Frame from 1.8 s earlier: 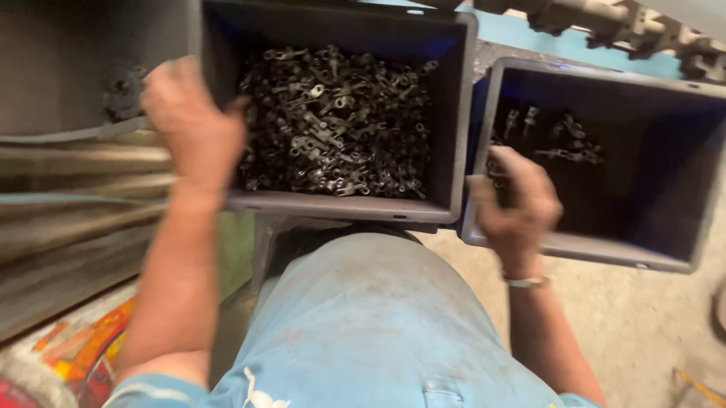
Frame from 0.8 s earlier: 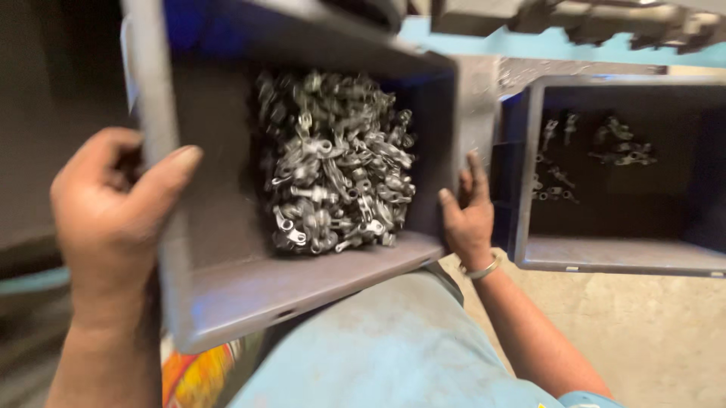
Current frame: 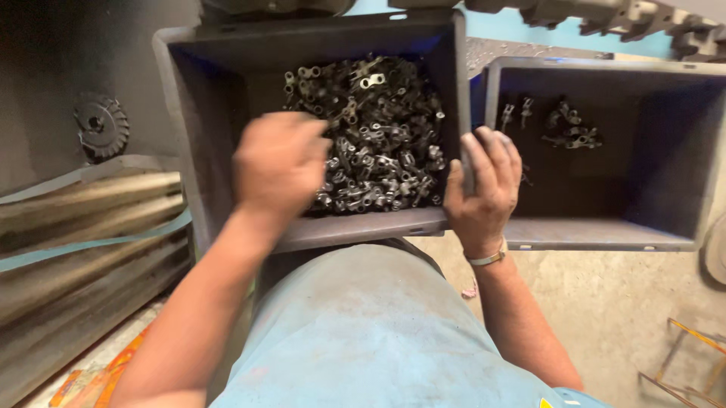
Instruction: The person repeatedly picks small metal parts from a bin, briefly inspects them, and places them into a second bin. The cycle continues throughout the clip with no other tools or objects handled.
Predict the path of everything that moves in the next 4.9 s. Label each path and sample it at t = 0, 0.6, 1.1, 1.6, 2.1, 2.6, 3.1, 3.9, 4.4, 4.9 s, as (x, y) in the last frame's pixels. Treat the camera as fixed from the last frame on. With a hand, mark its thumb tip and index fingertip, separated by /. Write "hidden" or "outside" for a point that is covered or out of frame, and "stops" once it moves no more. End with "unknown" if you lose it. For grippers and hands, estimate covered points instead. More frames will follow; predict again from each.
small forked metal part: hidden (431, 204) (465, 172) (541, 128) (637, 72) hidden hidden hidden hidden hidden
small forked metal part: hidden hidden hidden hidden (416, 111) (501, 106) (547, 113) (632, 126) hidden hidden
small forked metal part: hidden hidden hidden hidden hidden hidden hidden (441, 144) (526, 102) (573, 69)
left hand: (318, 144)/(315, 128) (427, 207)/(415, 198) (455, 186)/(446, 176) (382, 131)/(394, 123) (409, 118)/(402, 110) (472, 133)/(480, 123) (392, 150)/(402, 144) (445, 153)/(439, 134) (483, 161)/(476, 139) (412, 208)/(405, 192)
right hand: (460, 162)/(469, 137) (452, 222)/(464, 200) (472, 184)/(486, 163) outside (604, 66)/(625, 48) (502, 130)/(521, 104) outside/(645, 18) (535, 141)/(536, 109) (530, 109)/(545, 88) (616, 19)/(625, 41)

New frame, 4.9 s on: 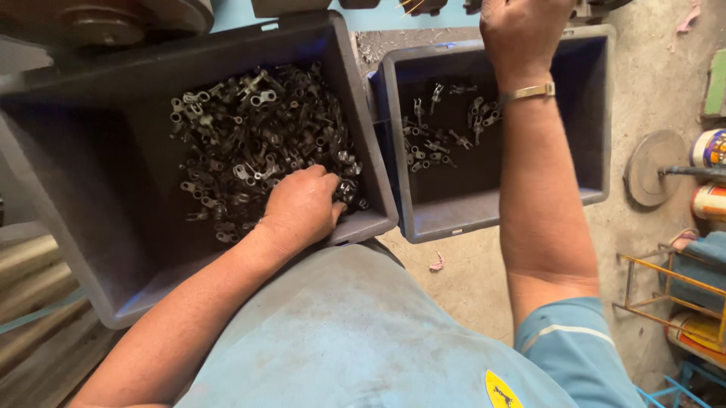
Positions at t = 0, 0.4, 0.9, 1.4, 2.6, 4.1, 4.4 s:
small forked metal part: (457, 48) (485, 21) (504, 81) hidden hidden hidden hidden
small forked metal part: hidden hidden (343, 179) (384, 158) hidden hidden hidden
left hand: (339, 208)/(329, 194) (332, 208)/(330, 196) (339, 171)/(336, 155) (381, 159)/(379, 143) (313, 174)/(312, 153) (391, 196)/(386, 189) (398, 181)/(378, 177)
right hand: outside/(507, 9) (505, 19)/(496, 9) (524, 91)/(497, 65) (382, 183)/(390, 153) outside/(529, 4) (383, 210)/(398, 190) (385, 210)/(400, 185)

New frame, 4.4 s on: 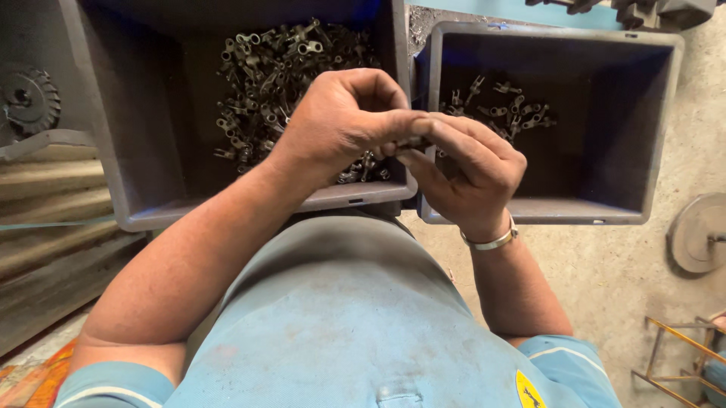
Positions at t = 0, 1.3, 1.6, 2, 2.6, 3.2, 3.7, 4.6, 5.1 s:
small forked metal part: (413, 141) hidden (538, 18) hidden hidden hidden hidden hidden hidden
small forked metal part: hidden hidden (370, 122) (396, 113) (478, 59) (544, 16) hidden hidden hidden
small forked metal part: hidden hidden hidden hidden hidden hidden (325, 112) (373, 108) (522, 15)
left hand: (423, 120)/(403, 120) (372, 142)/(376, 116) (373, 123)/(378, 109) (392, 116)/(401, 88) (265, 93)/(255, 70) (272, 109)/(265, 88) (320, 92)/(330, 83) (379, 104)/(368, 81) (304, 164)/(292, 145)
right hand: (403, 155)/(424, 124) outside/(567, 2) (528, 23)/(536, 4) (395, 135)/(401, 107) unknown

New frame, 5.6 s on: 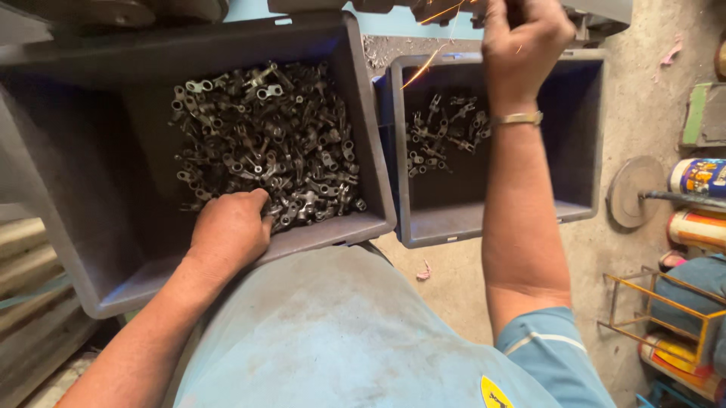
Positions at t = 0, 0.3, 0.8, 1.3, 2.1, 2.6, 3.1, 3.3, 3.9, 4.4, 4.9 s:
small forked metal part: hidden (311, 196) (368, 151) hidden hidden hidden hidden hidden hidden hidden hidden
small forked metal part: hidden hidden hidden hidden (337, 137) (362, 156) (469, 32) outside hidden hidden hidden
small forked metal part: hidden hidden hidden hidden hidden hidden hidden hidden (311, 155) (360, 176) outside
left hand: (270, 219)/(263, 208) (318, 206)/(308, 195) (358, 174)/(360, 143) (285, 226)/(274, 208) (332, 145)/(337, 132) (341, 159)/(346, 131) (197, 98)/(187, 95) (194, 103)/(182, 98) (285, 156)/(291, 139) (343, 175)/(347, 165) (314, 223)/(313, 207)
right hand: outside/(503, 10) (421, 113)/(428, 92) (375, 168)/(383, 142) (530, 0)/(527, 13) (417, 135)/(419, 120) (371, 166)/(373, 140) unknown

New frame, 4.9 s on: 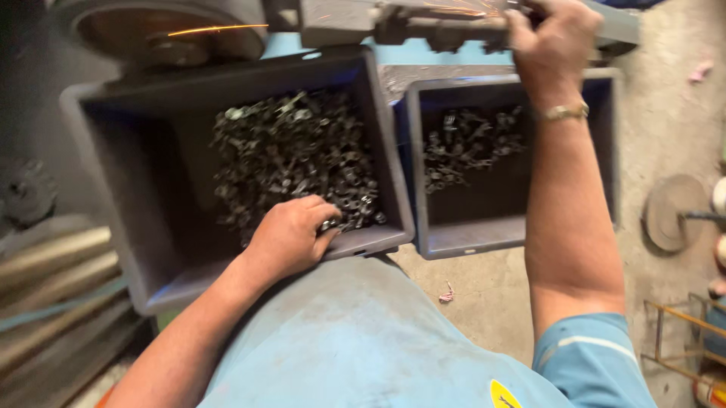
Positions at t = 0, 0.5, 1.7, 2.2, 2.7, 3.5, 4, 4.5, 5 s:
small forked metal part: (520, 9) (534, 49) hidden hidden hidden hidden hidden hidden hidden
small forked metal part: hidden hidden hidden hidden (367, 188) outside (523, 46) hidden hidden
left hand: (336, 232)/(335, 218) (304, 150)/(306, 149) (307, 174)/(302, 160) (335, 178)/(344, 172) (360, 182)/(360, 173) (302, 130)/(315, 113) (300, 134)/(291, 118) (351, 175)/(338, 162) (352, 185)/(355, 177)
right hand: (511, 15)/(524, 7) (529, 61)/(537, 45) unknown

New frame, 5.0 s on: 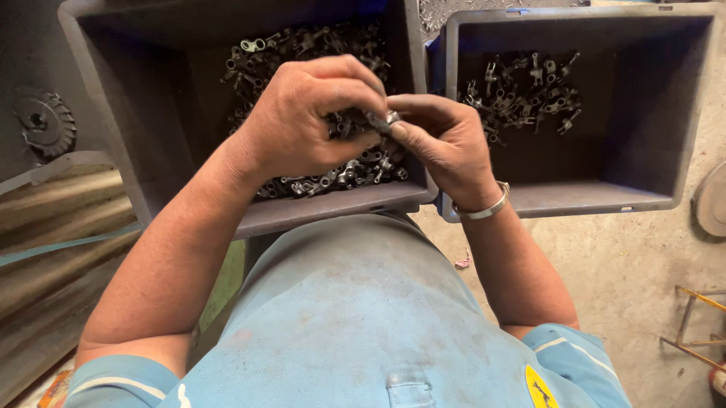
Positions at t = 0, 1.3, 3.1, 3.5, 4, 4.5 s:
small forked metal part: hidden (365, 132) (572, 34) hidden hidden hidden
small forked metal part: hidden hidden (363, 143) (414, 119) hidden hidden
left hand: (375, 128)/(379, 118) (373, 136)/(372, 126) (364, 150)/(363, 143) (414, 114)/(418, 97) (375, 169)/(369, 145) (339, 113)/(337, 100)

